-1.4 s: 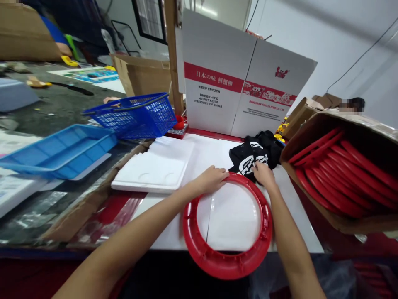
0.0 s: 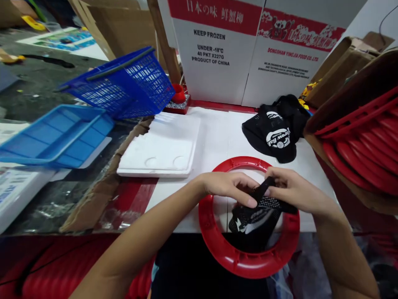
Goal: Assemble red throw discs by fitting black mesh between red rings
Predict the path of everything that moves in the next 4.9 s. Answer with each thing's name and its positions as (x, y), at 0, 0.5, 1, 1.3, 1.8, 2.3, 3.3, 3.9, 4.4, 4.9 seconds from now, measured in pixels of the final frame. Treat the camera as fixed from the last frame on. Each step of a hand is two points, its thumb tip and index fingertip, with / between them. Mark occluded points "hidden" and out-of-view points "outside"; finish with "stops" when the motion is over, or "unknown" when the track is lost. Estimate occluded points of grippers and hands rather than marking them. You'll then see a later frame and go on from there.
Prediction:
red plastic ring: (248, 217) (242, 214) (241, 209) (240, 206) (240, 207) (240, 207) (238, 209) stops
black mesh with white logo: (256, 216) (244, 202) (246, 205) (243, 207) (249, 202) (240, 199) (243, 206) (239, 201) (239, 196) (238, 196)
left hand: (258, 211)/(256, 208) (237, 176)/(243, 176) (246, 177)/(248, 182) (240, 173)/(242, 174) (253, 161)/(249, 168) (242, 166)/(238, 170) (241, 201)/(243, 190) (247, 164)/(251, 164) (246, 163)/(252, 165) (244, 163)/(250, 163)
right hand: (262, 193)/(268, 190) (268, 182)/(267, 172) unknown

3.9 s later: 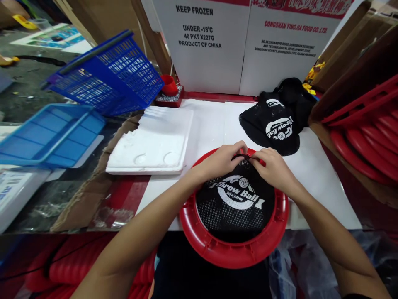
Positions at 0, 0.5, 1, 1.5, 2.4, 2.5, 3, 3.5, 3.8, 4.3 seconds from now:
red plastic ring: (234, 208) (235, 207) (235, 206) (237, 192) (240, 194) (240, 193) (240, 189) (240, 188) (240, 187) (244, 208)
black mesh with white logo: (236, 197) (237, 192) (236, 191) (238, 180) (242, 191) (243, 190) (243, 186) (243, 185) (242, 183) (242, 201)
left hand: (242, 158)/(246, 157) (242, 157)/(249, 158) (240, 157)/(248, 156) (232, 204)/(239, 198) (235, 233)/(246, 235) (235, 234)/(246, 238) (234, 234)/(242, 235) (234, 233)/(242, 235) (236, 230)/(243, 231) (224, 199)/(223, 186)
right hand: (252, 159)/(250, 163) (252, 154)/(252, 159) (252, 152)/(252, 157) (252, 143)/(252, 147) (255, 235)/(246, 241) (256, 236)/(247, 243) (255, 233)/(247, 238) (255, 230)/(249, 233) (258, 237)/(252, 231) (248, 296)/(238, 282)

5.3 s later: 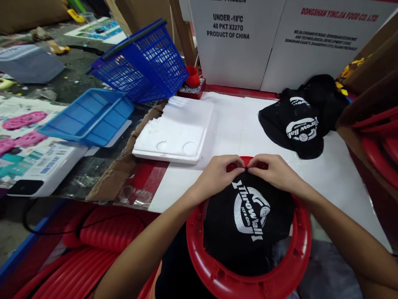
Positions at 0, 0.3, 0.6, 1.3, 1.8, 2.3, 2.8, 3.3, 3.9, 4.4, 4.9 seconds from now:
red plastic ring: (249, 232) (248, 229) (248, 231) (248, 199) (255, 226) (254, 225) (253, 223) (261, 229) (257, 239) (255, 237) (254, 241)
black mesh with white logo: (249, 214) (249, 211) (249, 210) (245, 189) (255, 213) (255, 209) (253, 208) (260, 215) (257, 222) (255, 218) (254, 223)
left hand: (245, 170)/(245, 170) (242, 164)/(245, 164) (240, 163)/(245, 166) (254, 239)/(249, 238) (252, 167)/(250, 166) (253, 163)/(252, 163) (249, 164)/(249, 162) (237, 189)/(240, 179) (231, 181)/(231, 182) (232, 175)/(232, 176) (229, 179)/(231, 177)
right hand: (250, 169)/(248, 171) (249, 162)/(249, 166) (250, 162)/(248, 165) (273, 184)/(269, 178) (256, 170)/(252, 168) (258, 159)/(259, 162) (257, 160)/(259, 163) (261, 170)/(254, 169) (261, 173)/(264, 172) (260, 168)/(261, 172) (262, 170)/(261, 175)

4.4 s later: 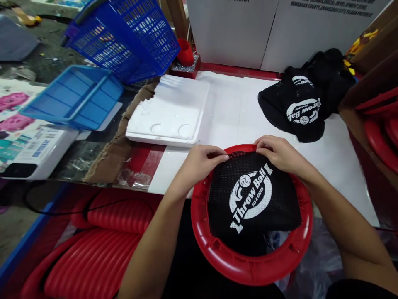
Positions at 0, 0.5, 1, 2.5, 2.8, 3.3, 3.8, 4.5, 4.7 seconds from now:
red plastic ring: (251, 214) (250, 218) (249, 220) (249, 229) (249, 228) (253, 232) (253, 231) (253, 216) (245, 210)
black mesh with white logo: (252, 198) (251, 202) (248, 204) (248, 211) (249, 211) (251, 214) (251, 213) (251, 202) (246, 197)
left hand: (229, 157)/(230, 158) (227, 161)/(228, 159) (224, 162)/(227, 163) (233, 162)/(234, 164) (234, 163)/(235, 162) (229, 165)/(232, 170) (234, 167)/(237, 172) (231, 171)/(233, 163) (232, 165)/(232, 158)
right hand: (258, 150)/(259, 155) (259, 153)/(258, 158) (258, 154)/(256, 159) (244, 158)/(245, 163) (245, 161)/(246, 165) (246, 164)/(248, 167) (247, 164)/(247, 167) (250, 158)/(246, 159) (264, 156)/(266, 159)

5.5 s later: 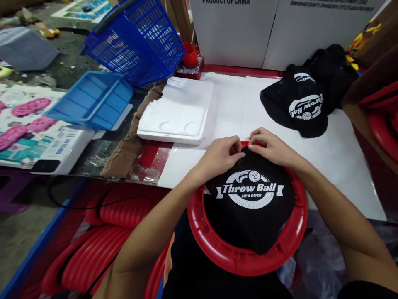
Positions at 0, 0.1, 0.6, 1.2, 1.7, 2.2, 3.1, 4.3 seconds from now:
red plastic ring: (247, 208) (247, 207) (242, 209) (234, 217) (243, 207) (253, 204) (234, 199) (232, 198)
black mesh with white logo: (249, 194) (249, 194) (244, 196) (236, 203) (246, 195) (255, 193) (239, 188) (236, 185)
left hand: (245, 154)/(240, 153) (244, 154)/(244, 152) (236, 156)/(239, 159) (234, 162)/(242, 159) (241, 159)/(242, 155) (235, 149)/(236, 152) (229, 141)/(233, 146) (237, 140)/(241, 139)
right hand: (249, 145)/(250, 150) (249, 146)/(250, 151) (247, 148)/(248, 150) (247, 154)/(247, 157) (262, 153)/(261, 155) (256, 155)/(253, 156) (258, 149)/(260, 153) (250, 144)/(252, 148)

